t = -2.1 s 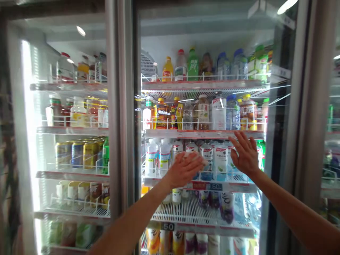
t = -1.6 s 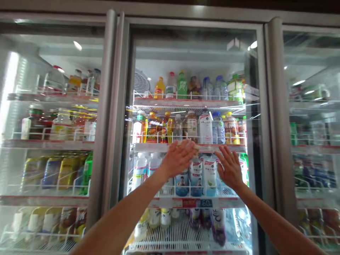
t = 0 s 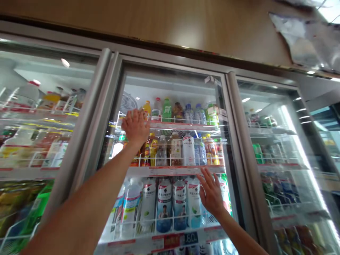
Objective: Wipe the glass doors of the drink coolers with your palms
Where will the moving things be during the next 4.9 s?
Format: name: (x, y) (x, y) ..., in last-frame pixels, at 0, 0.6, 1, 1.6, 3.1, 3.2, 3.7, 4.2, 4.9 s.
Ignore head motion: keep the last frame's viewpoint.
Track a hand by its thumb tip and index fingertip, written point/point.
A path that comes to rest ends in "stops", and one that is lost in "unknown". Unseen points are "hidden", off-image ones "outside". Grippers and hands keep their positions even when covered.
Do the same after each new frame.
small crumpled white wiping tissue: (138, 118) (147, 121) (174, 140) (218, 144) (197, 153) (170, 168) (175, 169) (199, 168) (198, 168)
left hand: (155, 124)/(150, 113) (158, 129)/(155, 119) (168, 145)/(169, 130) (149, 155)/(143, 140) (146, 173)/(142, 157) (144, 178)/(141, 162) (139, 197)/(137, 182) stops
right hand: (203, 186)/(196, 174) (203, 186)/(196, 174) (181, 161)/(177, 148) (207, 146)/(208, 137) (189, 165)/(190, 153) (178, 177)/(174, 164) (181, 180)/(177, 169) (196, 177)/(195, 163) (195, 179)/(197, 164)

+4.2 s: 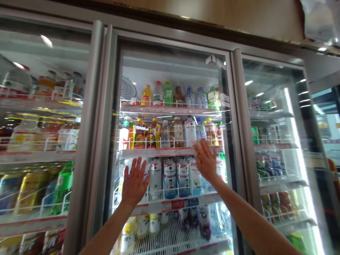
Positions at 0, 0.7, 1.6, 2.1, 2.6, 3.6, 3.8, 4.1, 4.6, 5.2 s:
small crumpled white wiping tissue: (200, 148) (199, 148) (186, 161) (179, 169) (183, 158) (154, 133) (132, 181) (135, 148) (171, 167) (186, 182)
right hand: (197, 156)/(197, 144) (197, 157)/(199, 144) (190, 170)/(189, 157) (186, 176)/(182, 163) (181, 167)/(178, 154) (154, 150)/(149, 138) (141, 183)/(128, 178) (137, 167)/(129, 156) (173, 182)/(166, 172) (190, 187)/(182, 177)

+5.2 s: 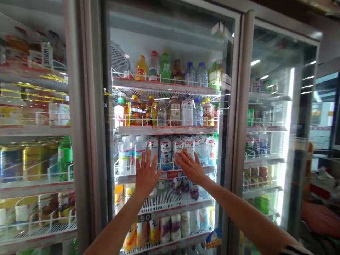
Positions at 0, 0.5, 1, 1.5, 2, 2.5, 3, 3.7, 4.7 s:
small crumpled white wiping tissue: (179, 156) (203, 136) (217, 136) (209, 143) (192, 142) (161, 162) (126, 199) (176, 158) (220, 173)
left hand: (160, 167)/(158, 153) (169, 166)/(165, 151) unknown
right hand: (182, 160)/(176, 152) (202, 146)/(201, 135) (215, 144)/(218, 134) (206, 154)/(207, 143) (191, 157)/(188, 146) (165, 175)/(156, 167) (134, 206)/(122, 203) (179, 175)/(172, 165) (216, 175)/(219, 166)

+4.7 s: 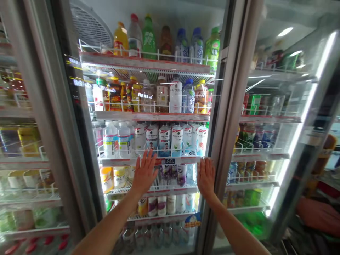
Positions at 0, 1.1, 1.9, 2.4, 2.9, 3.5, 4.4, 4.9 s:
small crumpled white wiping tissue: (203, 166) (165, 144) (147, 138) (169, 127) (183, 124) (155, 128) (151, 122) (159, 113)
left hand: (157, 168)/(156, 154) (128, 158)/(122, 144) (120, 155)/(111, 142) (120, 155)/(112, 142) (119, 155)/(112, 143) (120, 137)/(106, 123) stops
right hand: (200, 167)/(202, 158) (165, 152)/(161, 141) (149, 145)/(143, 133) (162, 137)/(163, 126) (173, 131)/(179, 119) (164, 135)/(160, 123) (158, 129)/(153, 117) (155, 122)/(154, 109)

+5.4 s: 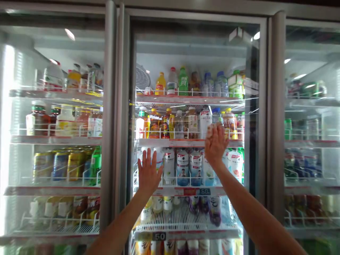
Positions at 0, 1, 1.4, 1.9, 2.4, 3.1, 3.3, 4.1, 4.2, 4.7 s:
small crumpled white wiping tissue: (211, 132) (198, 138) (174, 129) (204, 138) (201, 137) (142, 138) (191, 144) (158, 133) (185, 137) (188, 132)
left hand: (161, 165)/(156, 151) (190, 144)/(193, 135) (177, 140)/(176, 130) (198, 148)/(200, 138) (196, 144)/(197, 134) (159, 145)/(154, 135) (184, 154)/(186, 143) (171, 143)/(167, 132) (188, 147)/(188, 136) (189, 142)/(195, 132)
right hand: (199, 143)/(206, 130) (217, 148)/(219, 136) (216, 148)/(219, 136) (219, 150)/(222, 137) (220, 150)/(221, 138) (218, 151)/(221, 138) (219, 152)/(222, 140) stops

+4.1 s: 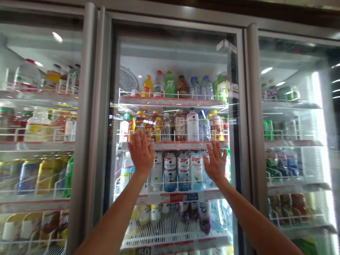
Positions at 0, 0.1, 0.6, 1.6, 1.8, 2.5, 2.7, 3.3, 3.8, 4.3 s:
small crumpled white wiping tissue: (141, 136) (170, 139) (172, 134) (178, 134) (165, 136) (161, 155) (139, 157) (143, 163) (152, 167) (161, 179)
left hand: (155, 146)/(151, 135) (173, 150)/(173, 139) (175, 145)/(180, 134) (179, 144)/(179, 132) (172, 146)/(172, 134) (164, 164)/(163, 152) (147, 165)/(145, 153) (151, 174)/(149, 162) (156, 180)/(156, 169) (155, 190)/(159, 179)
right hand: (204, 156)/(208, 144) (205, 156)/(208, 144) (206, 156)/(208, 144) (205, 157)/(208, 145) (205, 157)/(207, 145) (204, 158)/(206, 145) (204, 158)/(206, 146) (196, 169)/(196, 157) stops

